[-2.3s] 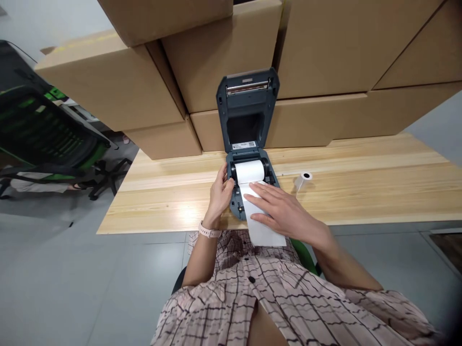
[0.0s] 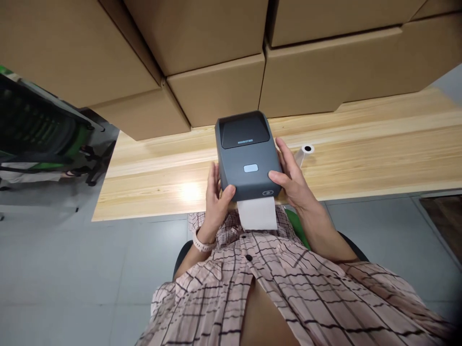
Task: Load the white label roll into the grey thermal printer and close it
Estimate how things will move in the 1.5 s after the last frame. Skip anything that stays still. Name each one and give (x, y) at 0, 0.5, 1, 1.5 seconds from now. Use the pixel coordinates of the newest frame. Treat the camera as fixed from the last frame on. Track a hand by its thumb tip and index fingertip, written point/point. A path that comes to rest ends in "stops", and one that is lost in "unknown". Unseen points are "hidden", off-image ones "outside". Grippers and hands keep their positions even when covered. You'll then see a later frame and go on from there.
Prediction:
left hand: (234, 187)/(216, 165) (258, 216)/(254, 226) (208, 193)/(216, 192) (221, 191)/(217, 169)
right hand: (267, 174)/(274, 136) (267, 173)/(271, 142) (237, 203)/(234, 186) (275, 182)/(278, 154)

